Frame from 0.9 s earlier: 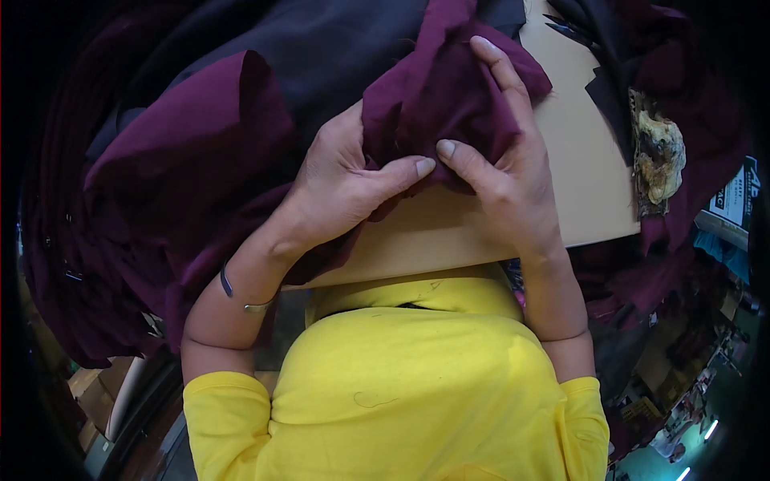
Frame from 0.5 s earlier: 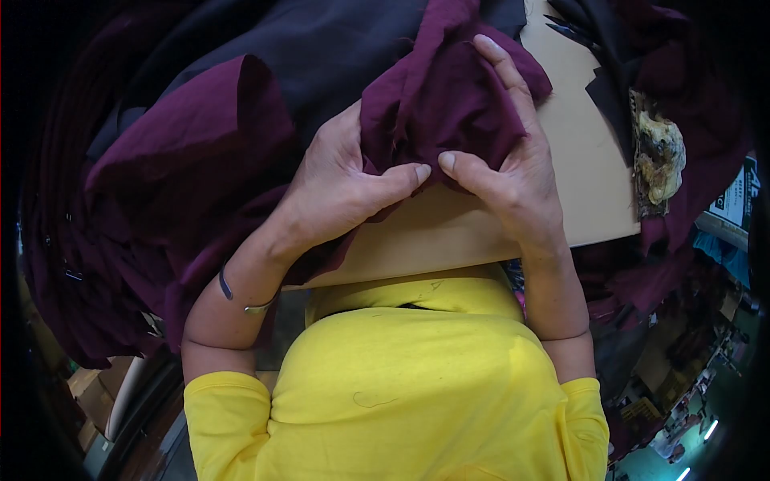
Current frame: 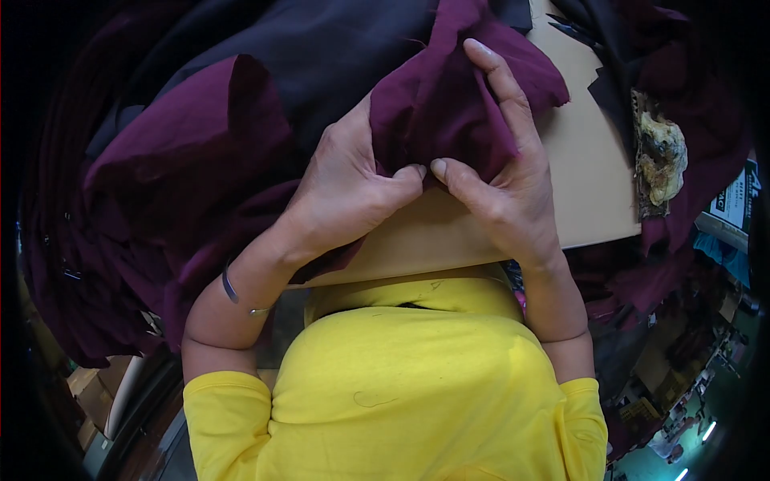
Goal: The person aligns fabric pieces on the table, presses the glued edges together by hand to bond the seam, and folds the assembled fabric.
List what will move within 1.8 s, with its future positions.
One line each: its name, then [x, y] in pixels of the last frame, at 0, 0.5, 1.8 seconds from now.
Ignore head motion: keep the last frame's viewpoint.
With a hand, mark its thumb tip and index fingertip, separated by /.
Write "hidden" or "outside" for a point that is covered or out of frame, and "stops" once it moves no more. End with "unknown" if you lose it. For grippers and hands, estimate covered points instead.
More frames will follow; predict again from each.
left hand: [421, 163]/[429, 88] [422, 173]/[427, 109] [421, 156]/[426, 105]

